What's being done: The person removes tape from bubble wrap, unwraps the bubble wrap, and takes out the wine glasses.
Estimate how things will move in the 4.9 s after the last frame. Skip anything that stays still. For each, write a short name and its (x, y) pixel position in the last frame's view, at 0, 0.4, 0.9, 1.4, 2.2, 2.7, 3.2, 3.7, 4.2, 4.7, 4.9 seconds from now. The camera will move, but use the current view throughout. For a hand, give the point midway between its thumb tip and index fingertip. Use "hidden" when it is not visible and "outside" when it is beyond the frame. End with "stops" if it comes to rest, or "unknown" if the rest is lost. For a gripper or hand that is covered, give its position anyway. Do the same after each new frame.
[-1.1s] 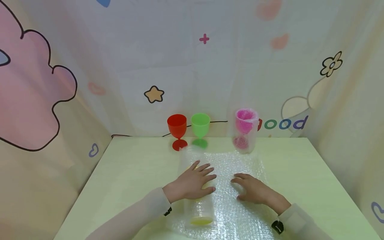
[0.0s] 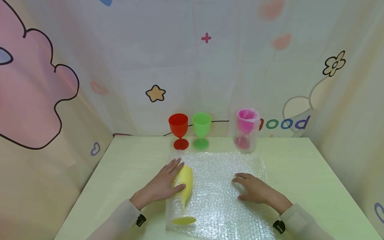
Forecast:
yellow plastic wine glass: (184, 191) (181, 191) (188, 191) (188, 191) (188, 191) (188, 191) (189, 192) (189, 192) (189, 192) (188, 182) (187, 177)
clear bubble wrap sheet: (215, 193) (211, 194) (209, 194) stops
left hand: (187, 171) (175, 173) (167, 175) (162, 177) (162, 176) (180, 183) (187, 200) (191, 203) (193, 203) (194, 198) (194, 193)
right hand: (234, 185) (234, 185) (235, 184) (237, 184) (215, 178) (231, 183) stops

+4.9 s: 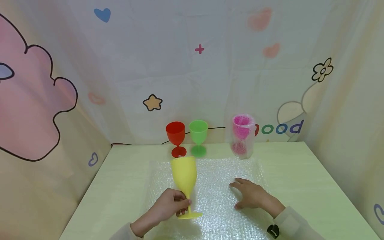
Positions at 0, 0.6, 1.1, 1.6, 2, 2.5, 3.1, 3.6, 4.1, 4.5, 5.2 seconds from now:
yellow plastic wine glass: (186, 183) (192, 156) (205, 141) (214, 133) (215, 131) (220, 131) (224, 135) (221, 138) stops
left hand: (193, 199) (199, 174) (210, 158) (217, 147) (219, 144) (222, 142) (223, 145) (221, 148) (220, 148) (218, 153) (216, 171)

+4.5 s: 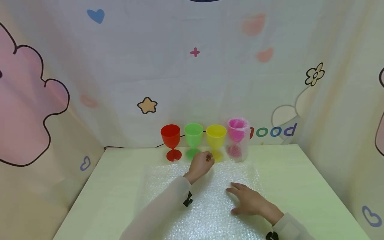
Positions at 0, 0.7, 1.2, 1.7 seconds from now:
left hand: (214, 156) (211, 175) (212, 171) unknown

